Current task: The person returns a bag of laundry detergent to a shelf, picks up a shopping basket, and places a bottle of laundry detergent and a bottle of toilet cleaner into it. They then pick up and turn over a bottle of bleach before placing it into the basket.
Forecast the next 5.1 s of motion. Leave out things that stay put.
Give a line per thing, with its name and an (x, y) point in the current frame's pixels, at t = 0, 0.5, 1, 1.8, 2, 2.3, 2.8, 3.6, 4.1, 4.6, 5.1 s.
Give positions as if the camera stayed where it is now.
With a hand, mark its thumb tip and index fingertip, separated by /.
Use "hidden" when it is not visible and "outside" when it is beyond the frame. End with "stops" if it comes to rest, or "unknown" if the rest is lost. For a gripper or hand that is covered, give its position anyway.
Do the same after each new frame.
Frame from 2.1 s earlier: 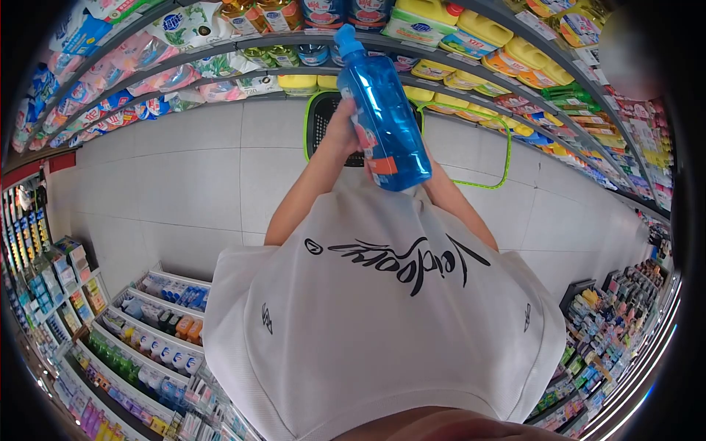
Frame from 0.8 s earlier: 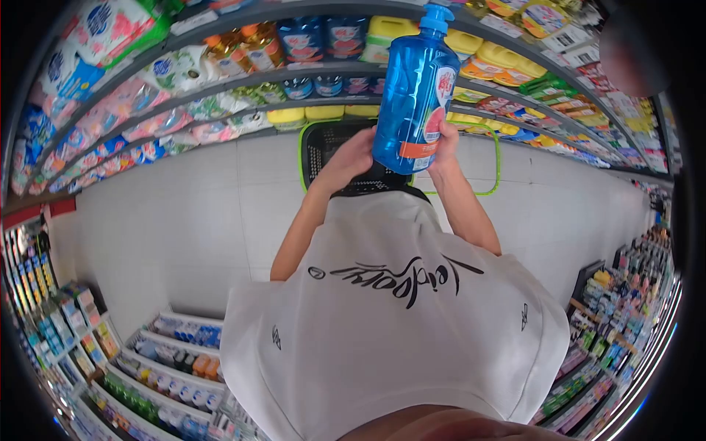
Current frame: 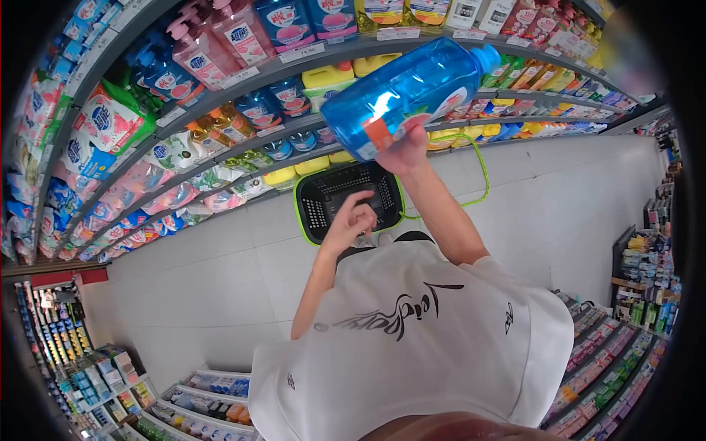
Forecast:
blue pump bottle of detergent: (406, 96) (444, 142) (420, 142) (454, 156) (453, 158) (443, 160) (409, 175) (384, 183) (382, 193) (370, 197) (361, 204)
left hand: (373, 218)/(372, 193) (379, 226)/(377, 226) (338, 224)/(340, 229) (379, 236)/(381, 239) (380, 237)/(381, 240) (379, 241)/(380, 244) (368, 237)/(362, 220) (363, 227)/(349, 201) (378, 224)/(357, 194) (399, 221)/(355, 194) (396, 222)/(352, 199)
right hand: (423, 131)/(387, 110) (451, 173)/(414, 144) (450, 167)/(399, 114) (483, 175)/(436, 143) (482, 178)/(434, 146) (474, 179)/(425, 152) (439, 171)/(395, 172) (387, 211)/(381, 192) (387, 226)/(386, 197) (379, 235)/(392, 203) (380, 234)/(391, 204)

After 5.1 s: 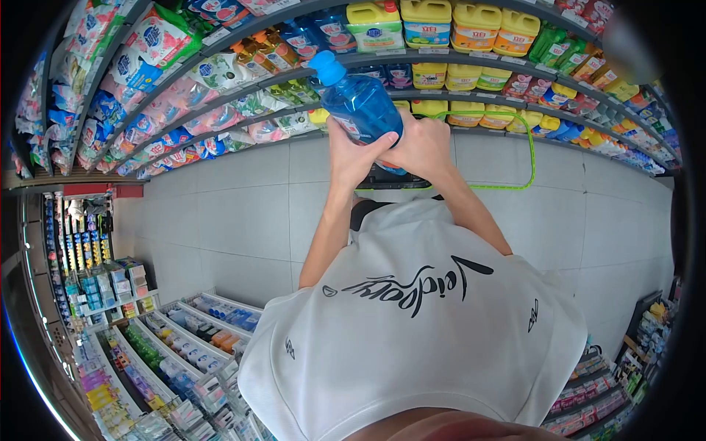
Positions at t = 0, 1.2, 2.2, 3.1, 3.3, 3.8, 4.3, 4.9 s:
blue pump bottle of detergent: (362, 110) (348, 116) (326, 160) (330, 164) (332, 163) (329, 160) (369, 133) (395, 125)
left hand: (395, 135)/(354, 106) (384, 145)/(350, 107) (296, 153)/(354, 121) (294, 153)/(365, 130) (302, 148)/(367, 129) (331, 138)/(360, 125) (338, 120)/(358, 111) (387, 139)/(368, 108)
right hand: (379, 148)/(398, 121) (371, 154)/(390, 120) (373, 137)/(376, 120) (371, 136)/(371, 123) (369, 141)/(368, 127) (364, 155)/(363, 120) (361, 138)/(376, 99) (417, 102)/(394, 104)

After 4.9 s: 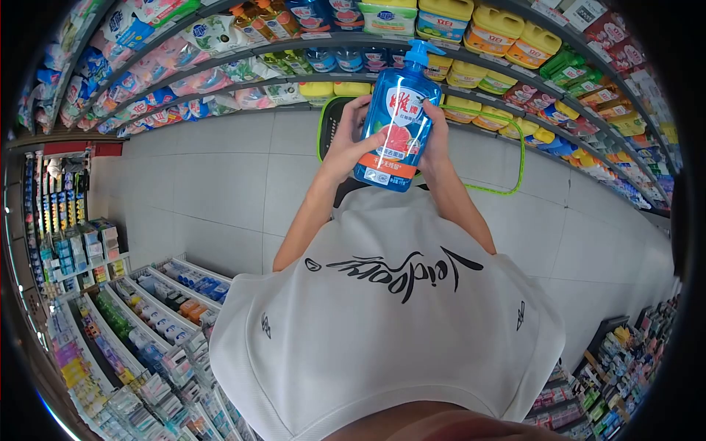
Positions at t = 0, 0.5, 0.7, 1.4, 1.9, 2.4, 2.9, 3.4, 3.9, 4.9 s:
blue pump bottle of detergent: (398, 123) (399, 126) (398, 129) (379, 158) (380, 138) (377, 139) (354, 144) stops
left hand: (386, 135)/(369, 97) (395, 144)/(386, 116) (388, 143)/(380, 119) (333, 150)/(340, 133) (352, 134)/(354, 134) (342, 150)/(345, 151) (335, 156)/(335, 154) (324, 185)/(324, 184) (397, 143)/(396, 146) (512, 170)/(502, 166)
right hand: (424, 101)/(398, 96) (430, 95)/(406, 98) (423, 92)/(402, 97) (345, 128)/(347, 110) (348, 130)/(361, 121) (348, 130)/(362, 126) (355, 145)/(362, 137) (412, 151)/(419, 147) (475, 232)/(474, 235) (551, 266)/(549, 267)

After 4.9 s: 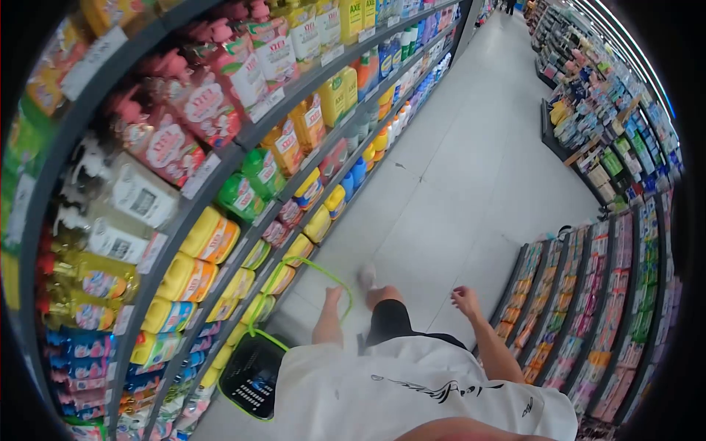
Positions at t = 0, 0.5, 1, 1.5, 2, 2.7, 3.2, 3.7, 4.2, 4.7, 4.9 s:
black shopping basket with green rim and handle: (257, 375) (264, 367) (289, 332) (314, 312) (358, 263) (409, 186) (438, 141) (446, 128) stops
left hand: (342, 284)/(336, 287) (350, 286)/(355, 291) (349, 252)/(353, 258) (403, 230)/(402, 236) (443, 187)/(441, 193) (454, 121)/(458, 126) (474, 101)/(473, 103) (476, 112)/(473, 115) (479, 133)/(481, 137) (466, 138)/(467, 142) (461, 139)/(461, 143)
right hand: (452, 295)/(453, 293) (389, 230)/(387, 228) (421, 160)/(421, 163) (453, 130)/(450, 132) (468, 109)/(466, 112) (472, 92)/(471, 96) (468, 92)/(466, 96) (469, 92)/(468, 94) (471, 97)/(470, 101) (477, 107)/(475, 111) (479, 114)/(477, 118)

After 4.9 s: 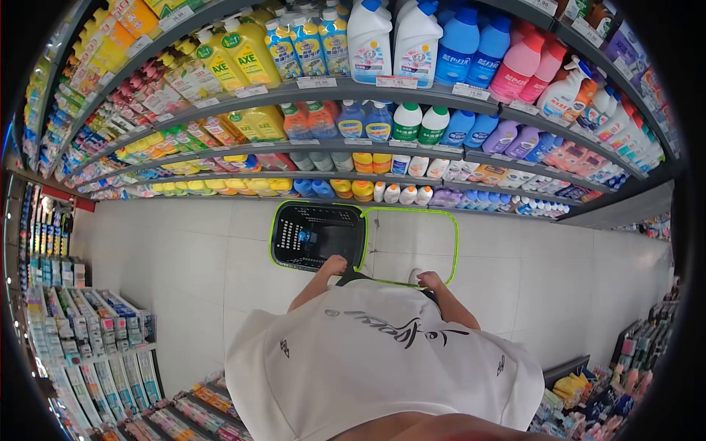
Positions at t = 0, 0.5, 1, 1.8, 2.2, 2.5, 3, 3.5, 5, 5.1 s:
white toilet cleaner bottle with blue cap: (370, 42) (370, 42) (373, 42) (374, 45) (328, 110) (351, 212) (358, 227) (365, 241) (308, 250) (290, 241)
left hand: (346, 262)/(347, 265) (352, 119)/(346, 109) (378, 27)/(357, 0) (373, 67)/(360, 44) (308, 115)/(319, 106) (335, 207)/(345, 204) (343, 226)/(342, 220) (342, 239)/(352, 235) (275, 259)/(293, 252) (245, 255)/(267, 247)
right hand: (417, 277)/(418, 277) (406, 279)/(409, 280) (410, 278)/(411, 279) (412, 278)/(413, 280) (407, 273)/(409, 272) (377, 242)/(376, 236) (343, 250)/(349, 236) (357, 270)/(359, 254) (292, 310)/(290, 279) (272, 281)/(273, 260)

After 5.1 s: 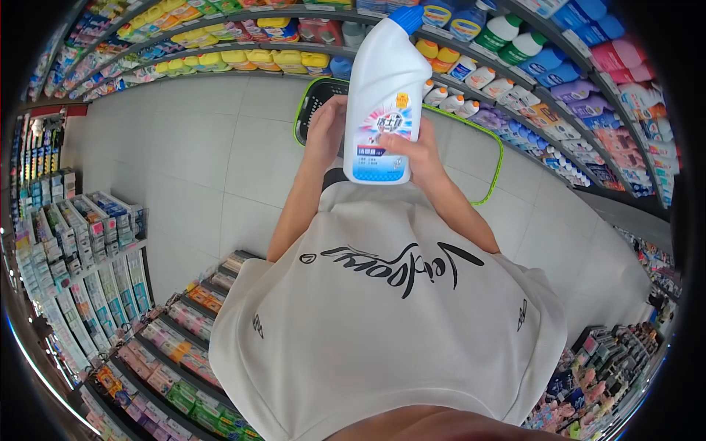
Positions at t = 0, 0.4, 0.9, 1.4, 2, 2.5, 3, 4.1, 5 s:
white toilet cleaner bottle with blue cap: (385, 101) (317, 85) (299, 91) (295, 92) (297, 89) (294, 87) (292, 86) (282, 85) (243, 98)
left hand: (329, 104)/(356, 101) (283, 104)/(297, 91) (282, 91)/(287, 88) (279, 90)/(284, 89) (281, 87)/(285, 85) (277, 88)/(280, 86) (275, 87)/(278, 84) (281, 88)/(288, 74) (201, 96)/(258, 62)
right hand: (381, 142)/(377, 116) (311, 109)/(318, 96) (295, 111)/(304, 101) (306, 102)/(303, 96) (308, 100)/(305, 95) (305, 99)/(301, 95) (301, 96)/(299, 92) (271, 113)/(297, 92) (262, 128)/(280, 115)

